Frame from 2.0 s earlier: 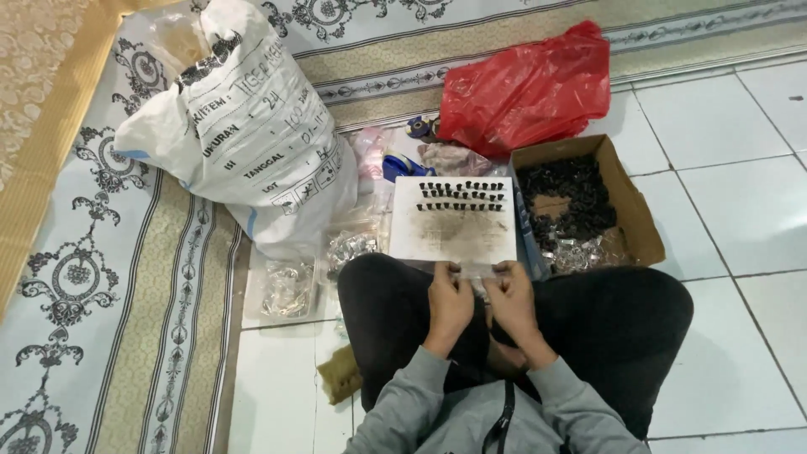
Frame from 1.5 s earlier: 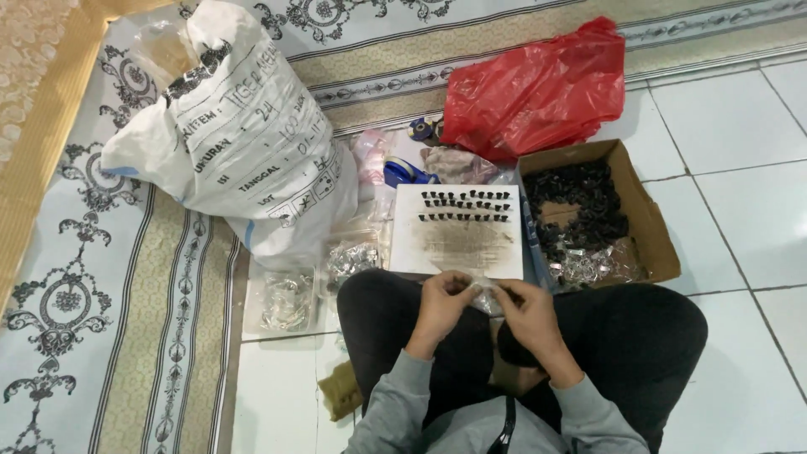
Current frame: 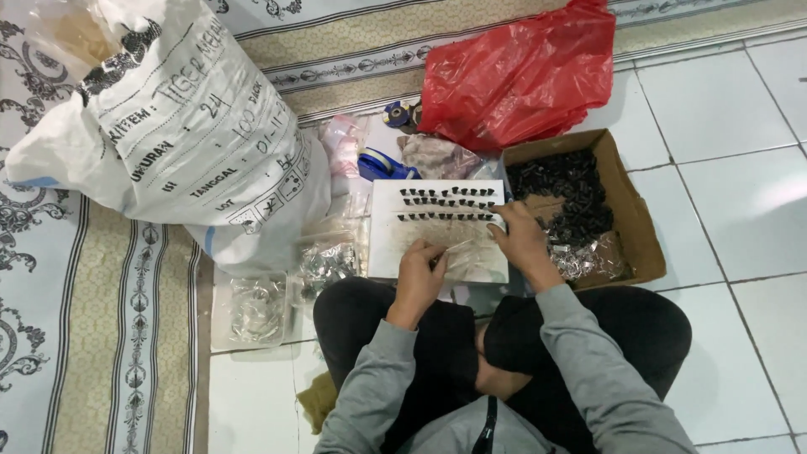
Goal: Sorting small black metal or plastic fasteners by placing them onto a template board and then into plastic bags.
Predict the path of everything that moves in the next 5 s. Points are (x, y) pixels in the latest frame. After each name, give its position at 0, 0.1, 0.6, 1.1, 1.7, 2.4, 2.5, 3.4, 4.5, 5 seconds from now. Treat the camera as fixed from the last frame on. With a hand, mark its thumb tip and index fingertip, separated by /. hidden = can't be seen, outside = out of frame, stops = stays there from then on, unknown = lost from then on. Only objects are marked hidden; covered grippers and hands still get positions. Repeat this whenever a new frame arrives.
small clear plastic bag: (464, 259) (465, 258) (467, 250) (468, 257) (475, 249) (463, 245) (469, 240) (459, 233) (442, 245) (429, 247)
left hand: (446, 256)/(447, 251) (444, 256)/(446, 250) (451, 245)/(451, 241) (462, 241)/(465, 238) (454, 241)/(457, 235) (449, 234)/(452, 228) (450, 232)/(455, 227) (446, 228)/(448, 226) (429, 238)/(432, 233) (408, 244)/(412, 235)
right hand: (490, 228)/(490, 211) (484, 224)/(483, 210) (493, 211)/(494, 206) (475, 248)/(468, 244) (494, 211)/(492, 197) (469, 237)/(464, 223) (490, 215)/(486, 203) (466, 237)/(459, 224) (448, 243)/(439, 241) (457, 229)/(451, 212)

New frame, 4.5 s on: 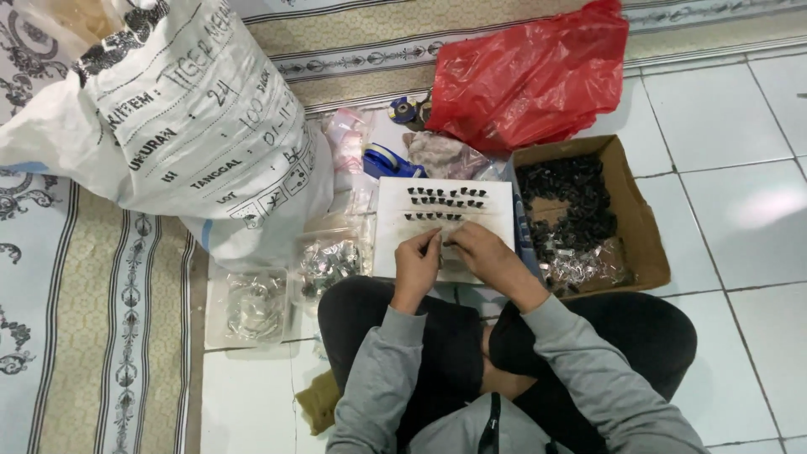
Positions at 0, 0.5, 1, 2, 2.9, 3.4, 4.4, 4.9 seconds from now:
left hand: (437, 237)/(439, 232) (416, 243)/(419, 233) (422, 235)/(424, 229) (430, 235)/(433, 228) (418, 234)/(421, 227) (430, 236)/(434, 229) (422, 243)/(425, 235) (421, 244)/(425, 236)
right hand: (457, 243)/(448, 240) (462, 228)/(457, 211) (447, 236)/(446, 225) (471, 217)/(472, 208) (476, 196)/(473, 184) (449, 243)/(442, 233) (461, 214)/(461, 201) (456, 208)/(454, 204)

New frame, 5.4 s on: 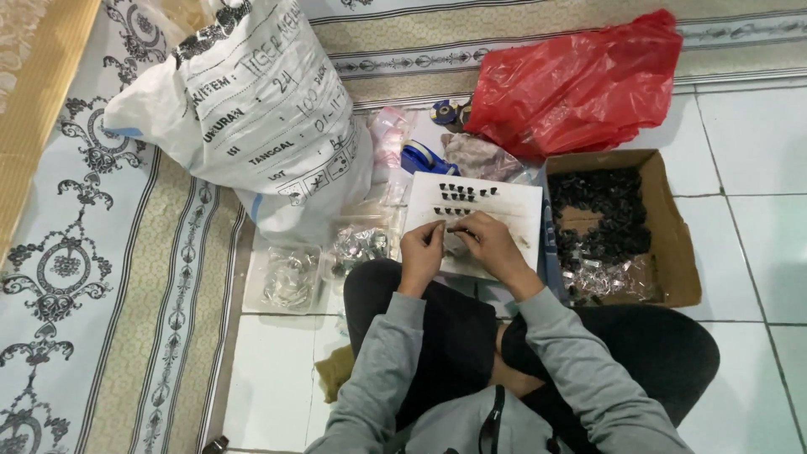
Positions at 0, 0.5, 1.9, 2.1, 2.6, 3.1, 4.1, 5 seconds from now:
small clear plastic bag: (454, 243) (457, 240) (447, 241) (448, 241) (451, 243) (443, 241) (441, 234) (439, 227)
left hand: (439, 228)/(443, 224) (443, 233)/(446, 228) (431, 230)/(435, 225) (431, 231)/(435, 225) (432, 233)/(436, 230) (428, 227)/(432, 223) (424, 219)/(430, 217) (422, 216)/(428, 215)
right hand: (460, 233)/(455, 229) (463, 241)/(465, 227) (458, 238)/(452, 223) (463, 236)/(459, 225) (457, 215)/(451, 208) (447, 234)/(439, 230) (444, 221)/(442, 213) (462, 204)/(462, 181)

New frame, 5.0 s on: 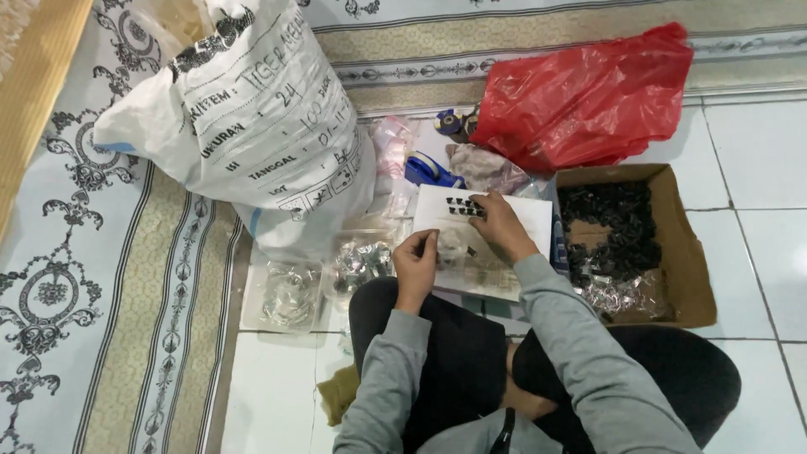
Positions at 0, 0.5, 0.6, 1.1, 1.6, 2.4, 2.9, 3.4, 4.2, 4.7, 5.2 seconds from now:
small clear plastic bag: (451, 248) (452, 253) (453, 249) (457, 246) (457, 243) (455, 245) (457, 246) (450, 241) (439, 248) (473, 241) (505, 246)
bunch of small black fasteners: (464, 207) (464, 207) (464, 207) (464, 207) (464, 207) (464, 207) (464, 207) (464, 207) (469, 228) (472, 242) (497, 244)
left hand: (433, 238)/(439, 236) (440, 238)/(446, 235) (438, 238)/(443, 235) (437, 236)/(443, 233) (436, 235)/(442, 233) (432, 237)/(437, 235) (438, 237)/(444, 233) (429, 234)/(435, 232) (422, 233)/(429, 232) (460, 235)/(457, 227) (497, 241)/(494, 227)
right hand: (473, 222)/(473, 199) (455, 250)/(447, 237) (464, 238)/(457, 227) (480, 228)/(483, 220) (484, 224)/(489, 212) (475, 226)/(477, 213) (467, 219)/(469, 212) (461, 217)/(466, 197) (439, 241)/(431, 229) (481, 230)/(485, 221) (509, 230)/(511, 226)

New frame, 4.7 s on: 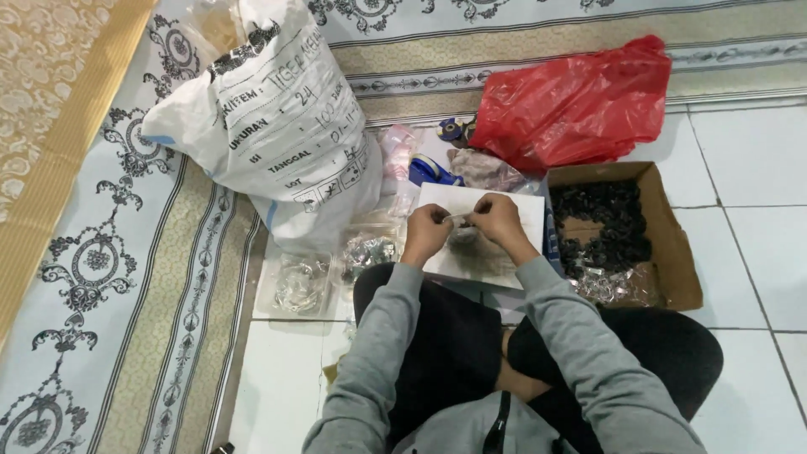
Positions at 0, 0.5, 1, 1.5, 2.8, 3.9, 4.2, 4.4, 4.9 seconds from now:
small clear plastic bag: (463, 230) (491, 232) (493, 230) (489, 233) (496, 230) (489, 251) stops
bunch of small black fasteners: (464, 235) (490, 237) (490, 236) (482, 242) (493, 240) (489, 237) stops
left hand: (450, 223)/(447, 217) (484, 227)/(481, 216) (481, 212)/(482, 204) (482, 205)/(486, 203) (487, 210)/(486, 204) (476, 293)/(477, 296) (472, 289)/(476, 288) (477, 295)/(479, 288) (476, 277)/(473, 275)
right hand: (470, 220)/(475, 212) (494, 217)/(497, 214) (508, 222)/(506, 219) (515, 222)/(515, 213) (510, 209)/(508, 204) (496, 308)/(487, 289) (501, 303)/(495, 281) (505, 287)/(499, 277) (505, 296)/(505, 258)

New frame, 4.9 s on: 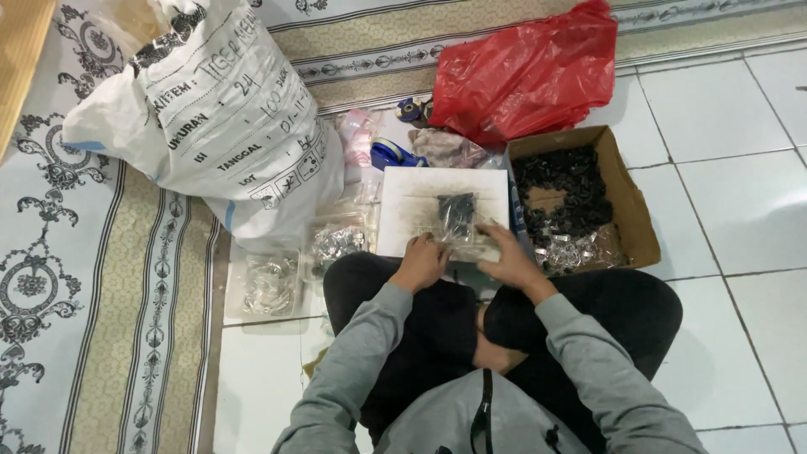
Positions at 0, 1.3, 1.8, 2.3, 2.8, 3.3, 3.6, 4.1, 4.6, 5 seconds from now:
small clear plastic bag: (456, 223) (462, 220) (459, 215) (452, 213) stops
left hand: (449, 252)/(447, 250) (451, 223)/(450, 233) (466, 229)/(461, 218) (477, 247)/(470, 223) (479, 248)/(471, 228) (480, 248)/(470, 234) (478, 248)/(468, 233) (475, 244)/(468, 223) stops
right hand: (479, 268)/(476, 231) (475, 220)/(482, 208) (471, 218)/(480, 208) (453, 172)/(457, 173) (431, 152)/(434, 163) (414, 143)/(410, 141) (408, 150)/(411, 151) (423, 160)/(433, 161) (420, 157)/(424, 161) (428, 145)/(428, 147)

